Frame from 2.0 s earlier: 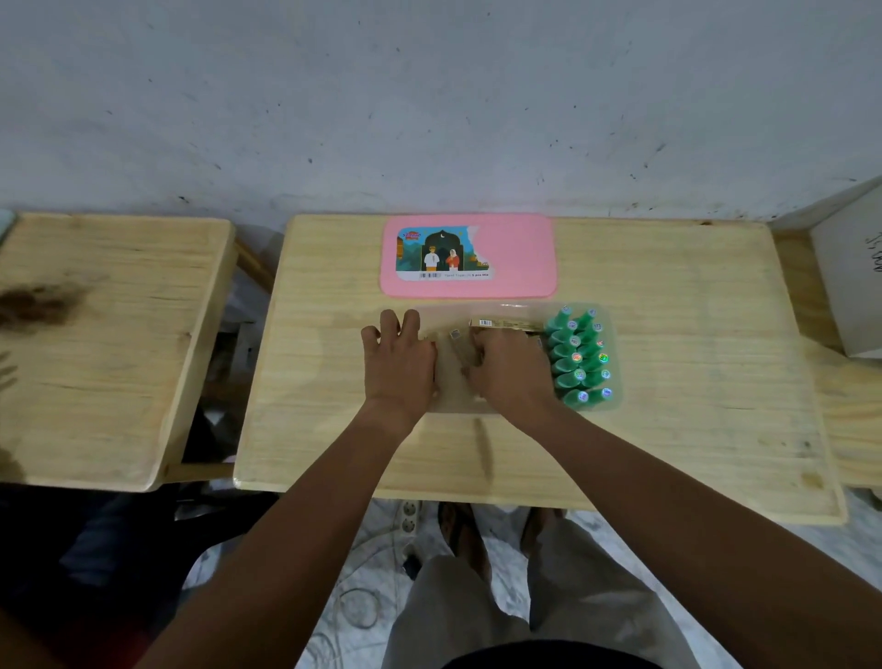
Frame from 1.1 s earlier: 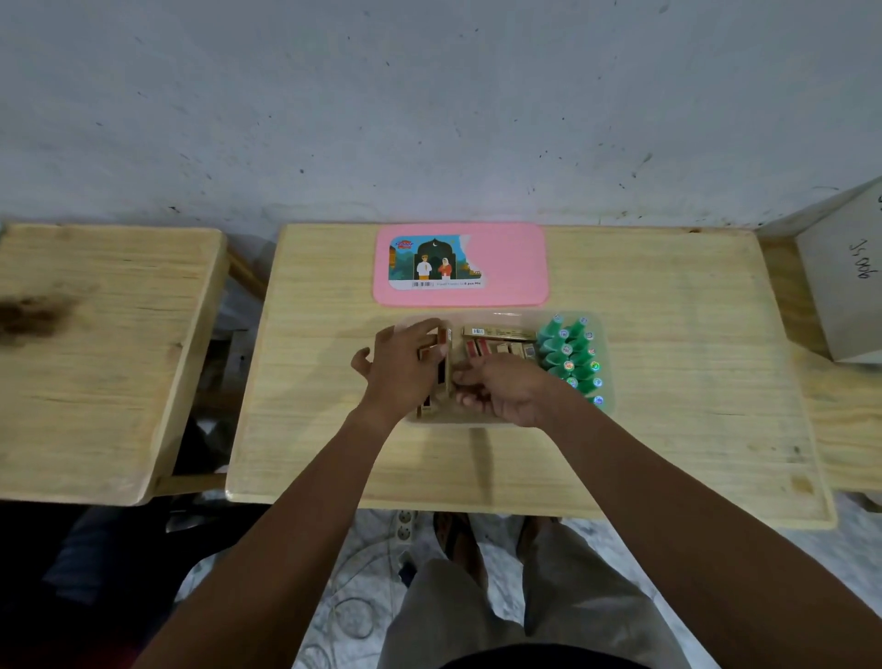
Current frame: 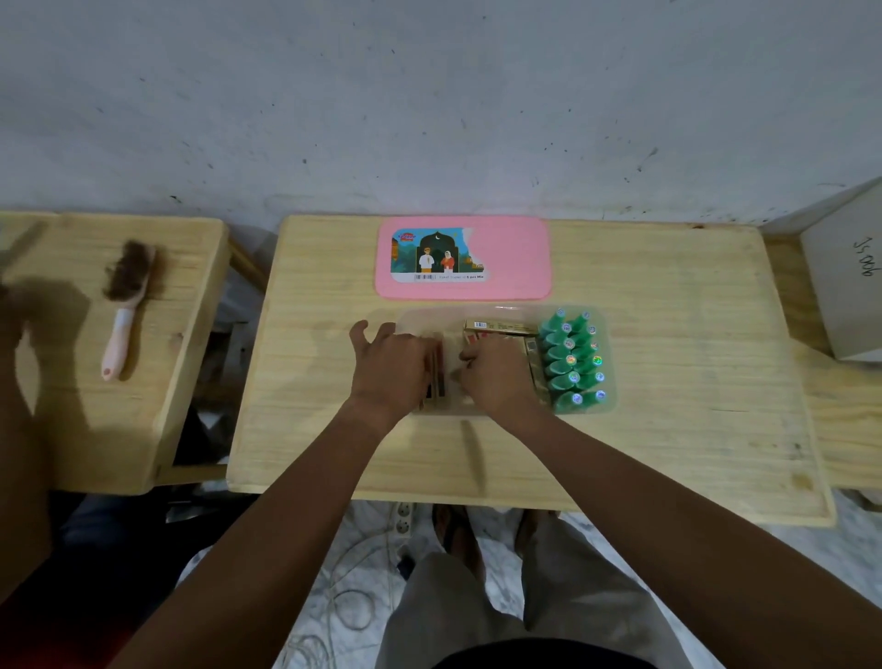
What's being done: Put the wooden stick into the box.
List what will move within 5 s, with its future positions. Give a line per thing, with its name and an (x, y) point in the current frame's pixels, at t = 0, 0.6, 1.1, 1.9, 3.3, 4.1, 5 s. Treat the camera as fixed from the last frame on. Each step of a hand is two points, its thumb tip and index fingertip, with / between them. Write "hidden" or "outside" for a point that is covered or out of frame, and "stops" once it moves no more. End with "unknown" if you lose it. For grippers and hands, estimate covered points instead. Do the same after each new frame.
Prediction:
slim gold, red and black stick: hidden (459, 358) (447, 373) (445, 375) hidden hidden hidden
slim gold, red and black stick: hidden hidden hidden (477, 371) (459, 378) stops
slim gold, red and black stick: (500, 327) (500, 327) (500, 327) (500, 327) (469, 319) (446, 353) (433, 361)
slim gold, red and black stick: hidden hidden hidden hidden (509, 390) (494, 365) (478, 352)
left hand: (412, 370)/(427, 360) (427, 384)/(428, 364) (439, 385)/(437, 359) (446, 391)/(444, 359) (422, 365)/(428, 337) (440, 361)/(441, 372) (414, 365)/(416, 363)
right hand: (464, 376)/(464, 372) (474, 363)/(477, 369) (470, 381)/(461, 380) (474, 370)/(480, 368) (468, 327)/(472, 320) (510, 373)/(513, 366) (472, 348)/(456, 344)

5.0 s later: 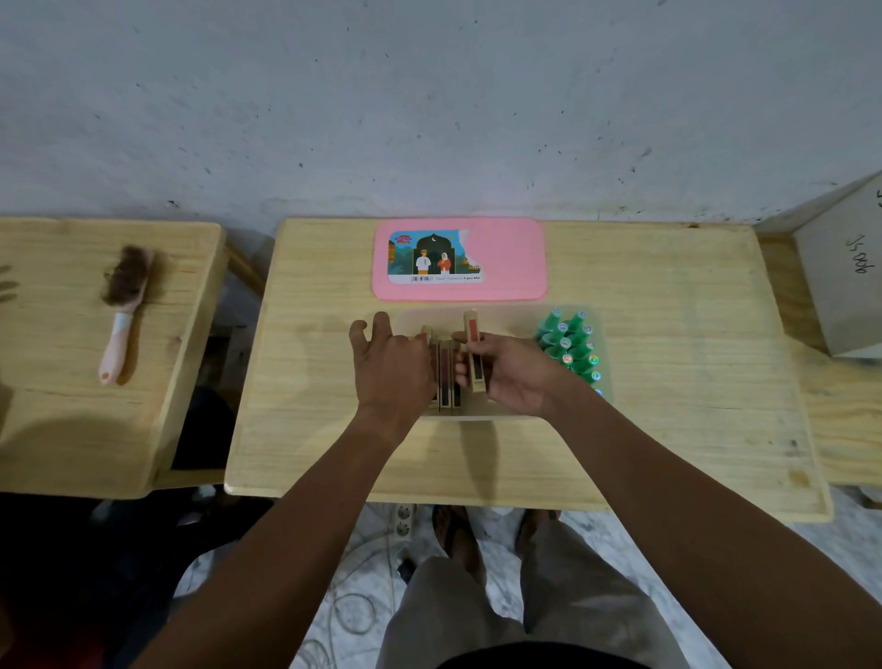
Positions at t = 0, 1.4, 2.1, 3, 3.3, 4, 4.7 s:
slim gold, red and black stick: (474, 352) (419, 369) hidden hidden hidden hidden hidden
slim gold, red and black stick: hidden (521, 372) (516, 366) (469, 369) (461, 367) (436, 379) (437, 378)
slim gold, red and black stick: hidden (535, 374) (533, 376) hidden hidden (476, 370) (477, 372)
left hand: (411, 366)/(413, 364) (401, 368)/(393, 363) (512, 362)/(522, 349) (466, 340)/(459, 321) (456, 339)/(449, 323) (447, 348)/(442, 334) (439, 348)/(448, 336)
right hand: (468, 348)/(453, 345) (422, 370)/(424, 369) (552, 368)/(534, 372) (532, 351)/(514, 344) (519, 348)/(496, 337) (474, 360)/(477, 339) (477, 357)/(475, 335)

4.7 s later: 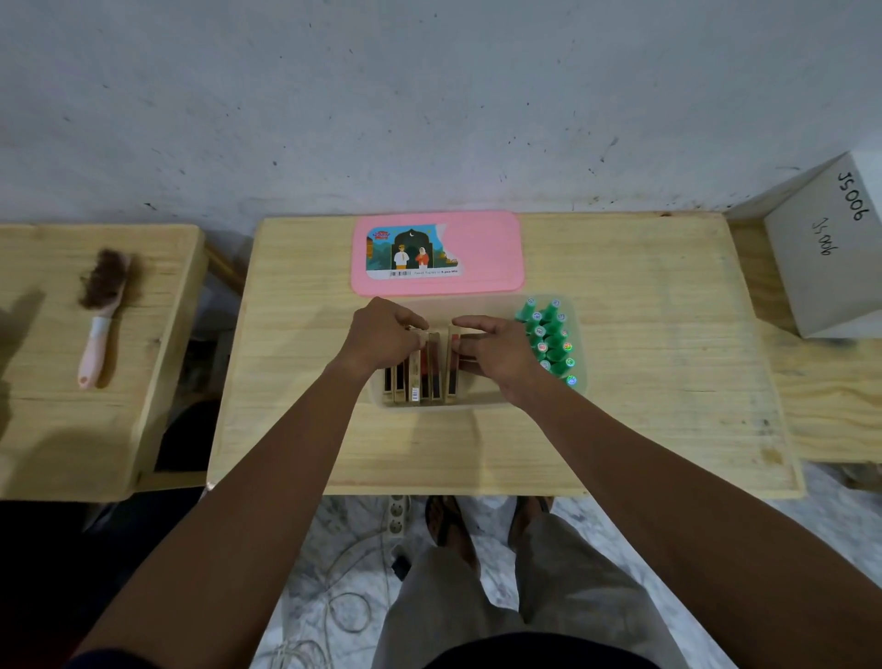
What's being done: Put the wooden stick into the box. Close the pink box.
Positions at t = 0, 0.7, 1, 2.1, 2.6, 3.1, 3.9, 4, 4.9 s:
slim gold, red and black stick: (415, 370) (422, 362) (430, 322) (425, 357) (414, 366) stops
slim gold, red and black stick: (453, 363) (452, 364) (458, 360) (435, 359) (426, 365) stops
left hand: (416, 340)/(425, 328) (410, 342)/(428, 326) (409, 319)/(407, 303) (397, 364)/(400, 359) (392, 366)/(404, 321) (403, 363)/(406, 327) (393, 324)/(380, 289) (400, 305)/(384, 274) (353, 258)/(347, 251)
right hand: (453, 348)/(452, 326) (456, 346)/(454, 325) (465, 342)/(467, 325) (437, 343)/(433, 324) (425, 342)/(424, 325) (423, 346)/(424, 332) (487, 289)/(483, 280) (496, 280)/(495, 271) (528, 247)/(532, 239)

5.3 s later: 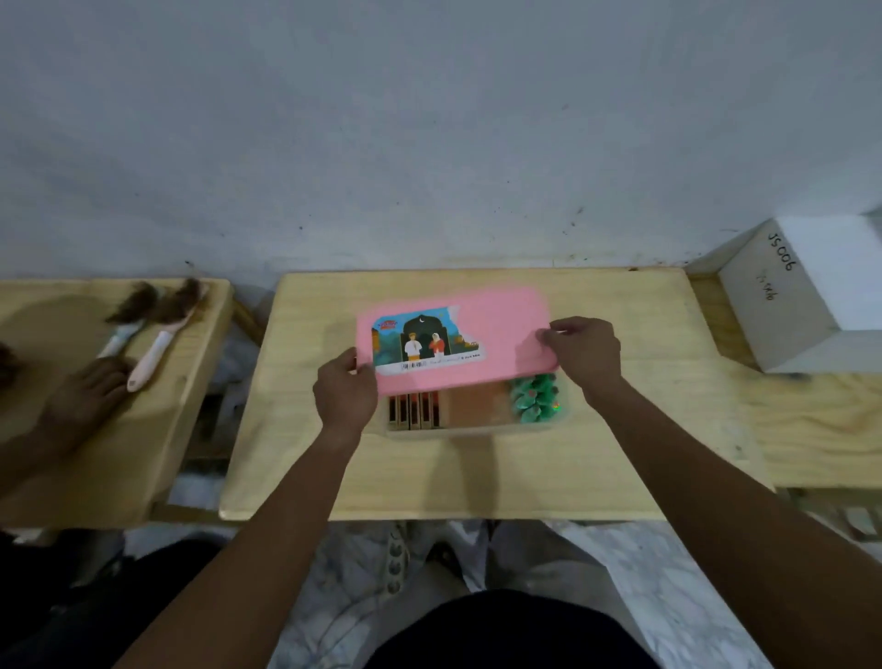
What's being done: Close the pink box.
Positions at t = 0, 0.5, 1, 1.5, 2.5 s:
pink lid with picture label: (456, 339) (471, 379) (472, 381) (471, 379) (500, 274)
clear plastic box: (471, 404) (471, 404) (472, 424) (472, 421) hidden
left hand: (365, 367)/(375, 352) (379, 404)/(376, 384) (386, 404)/(387, 404) (385, 400)/(389, 399) (426, 288)/(426, 291)
right hand: (540, 329)/(549, 326) (557, 374)/(566, 372) (557, 374)/(560, 387) (556, 374)/(559, 390) (572, 271)/(576, 286)

